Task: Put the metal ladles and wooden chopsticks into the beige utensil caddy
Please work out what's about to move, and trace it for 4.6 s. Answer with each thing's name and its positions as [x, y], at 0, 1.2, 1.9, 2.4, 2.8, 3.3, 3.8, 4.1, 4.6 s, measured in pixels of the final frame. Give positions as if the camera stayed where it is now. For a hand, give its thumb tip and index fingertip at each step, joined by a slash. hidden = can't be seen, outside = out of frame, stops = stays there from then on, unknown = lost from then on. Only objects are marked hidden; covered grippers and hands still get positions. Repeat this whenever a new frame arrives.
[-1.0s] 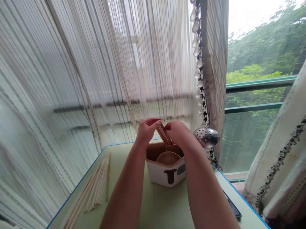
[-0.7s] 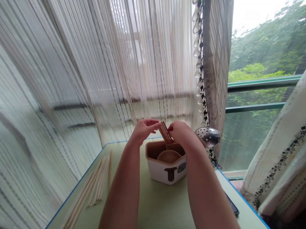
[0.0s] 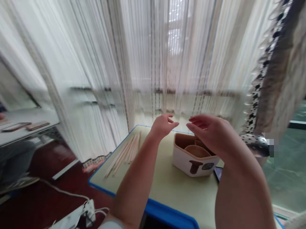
brown wooden chopstick: [139, 142] [140, 149] [127, 151] [141, 156] [164, 126] [206, 107] [200, 112] [202, 116] [201, 123]
left hand: [177, 124]/[173, 118] [122, 146]/[124, 142] [122, 144]/[121, 143] [127, 141]/[128, 139] [158, 114]/[159, 112] [207, 100]/[206, 97] [200, 107]/[200, 104] [202, 111]/[202, 109] [202, 110]/[201, 109]
right hand: [188, 125]/[188, 124] [142, 159]/[144, 160] [133, 166]/[133, 165] [151, 164]/[150, 166] [169, 133]/[168, 134] [210, 121]/[207, 124] [204, 124]/[201, 125] [204, 125]/[202, 125] [204, 127]/[201, 128]

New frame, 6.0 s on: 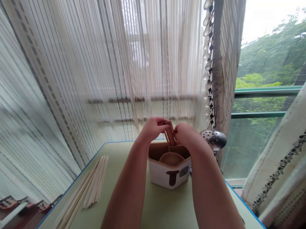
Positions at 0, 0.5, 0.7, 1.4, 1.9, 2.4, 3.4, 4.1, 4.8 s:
pale wooden chopsticks: hidden hidden hidden hidden [94, 185] [98, 181] [99, 173] [91, 170] [91, 170]
left hand: [170, 127]/[171, 124] [172, 128]/[172, 123] [172, 128]/[172, 124] [113, 159]/[103, 147] [89, 177]/[89, 165] [91, 176]/[95, 168] [92, 168]/[97, 164] [80, 169]/[82, 165] [84, 169]/[87, 165]
right hand: [175, 136]/[175, 135] [174, 134]/[176, 133] [176, 133]/[178, 134] [117, 147]/[117, 136] [97, 202]/[92, 195] [98, 202]/[101, 199] [111, 186]/[107, 182] [110, 185]/[108, 177] [114, 184]/[115, 186]

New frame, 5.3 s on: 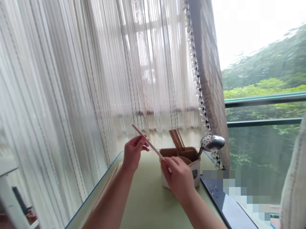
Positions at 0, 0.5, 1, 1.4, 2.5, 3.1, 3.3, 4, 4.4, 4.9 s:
pale wooden chopsticks: [149, 142] [173, 136] [172, 144] [170, 148] [174, 155] [179, 157] [178, 158] [172, 149] [170, 148] [167, 151]
left hand: [145, 137]/[146, 135] [175, 135]/[176, 134] [170, 136]/[169, 135] [171, 140]/[168, 139] [174, 146]/[171, 147] [180, 147]/[177, 149] [180, 148]/[177, 149] [161, 155]/[158, 157] [160, 153]/[158, 157] [159, 150]/[155, 154]
right hand: [163, 162]/[161, 162] [178, 150]/[176, 148] [175, 156]/[172, 156] [173, 154]/[171, 151] [185, 143]/[183, 141] [192, 143]/[189, 143] [185, 148]/[182, 146] [174, 158]/[173, 158] [172, 156]/[169, 153] [171, 154]/[169, 152]

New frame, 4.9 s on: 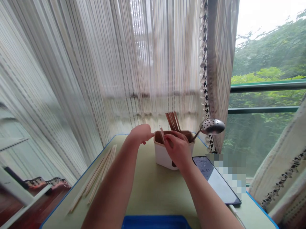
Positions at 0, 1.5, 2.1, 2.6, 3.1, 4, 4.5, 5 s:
pale wooden chopsticks: hidden [114, 159] [140, 156] [142, 158] [139, 170] [154, 148] [195, 133] [170, 132]
left hand: [153, 135]/[149, 139] [105, 170]/[108, 165] [128, 170]/[133, 166] [134, 176]/[136, 174] [136, 183]/[137, 182] [156, 172]/[159, 168] [172, 146]/[174, 139] [163, 143]/[162, 137]
right hand: [167, 139]/[164, 136] [134, 174]/[132, 169] [140, 159]/[140, 155] [141, 157]/[141, 158] [139, 159]/[139, 161] [155, 150]/[152, 148] [189, 139]/[182, 135] [170, 136]/[170, 135]

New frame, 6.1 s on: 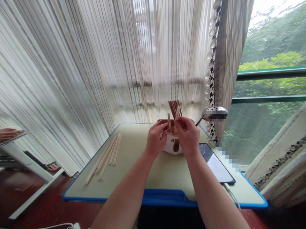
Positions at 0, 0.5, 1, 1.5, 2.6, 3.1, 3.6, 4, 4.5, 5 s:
pale wooden chopsticks: [177, 118] [169, 124] [164, 125] stops
pale wooden chopsticks: hidden hidden hidden hidden hidden [117, 141] [126, 147] [127, 135] [132, 135] [132, 139]
left hand: [165, 130]/[169, 123] [163, 131]/[166, 121] [164, 126]/[163, 124] [167, 127]/[166, 125] [112, 135]/[113, 134] [119, 148]/[119, 148] [125, 149]/[124, 148] [125, 137]/[127, 136] [131, 137]/[132, 136] [130, 137]/[131, 134]
right hand: [177, 121]/[176, 119] [170, 128]/[170, 126] [169, 130]/[164, 127] [170, 127]/[167, 123] [144, 157]/[134, 151] [141, 157]/[135, 152] [141, 156]/[138, 148] [143, 151]/[140, 150] [142, 151]/[141, 144] [142, 152]/[141, 155]

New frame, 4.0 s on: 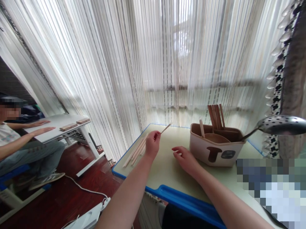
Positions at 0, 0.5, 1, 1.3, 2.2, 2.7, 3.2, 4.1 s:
pale wooden chopsticks: [161, 133] [166, 134] [165, 138] [165, 138] [166, 135] [169, 134] [200, 105] [204, 121]
left hand: [159, 135]/[160, 134] [165, 135]/[166, 135] [165, 135]/[165, 133] [165, 135]/[165, 133] [159, 132]/[157, 132] [162, 132]/[161, 132] [199, 100]/[196, 102] [206, 121]/[205, 119]
right hand: [175, 152]/[172, 150] [174, 152]/[173, 145] [174, 153]/[172, 156] [173, 153]/[170, 156] [183, 144]/[182, 139] [190, 143]/[188, 139] [219, 134]/[224, 124] [216, 135]/[223, 123]

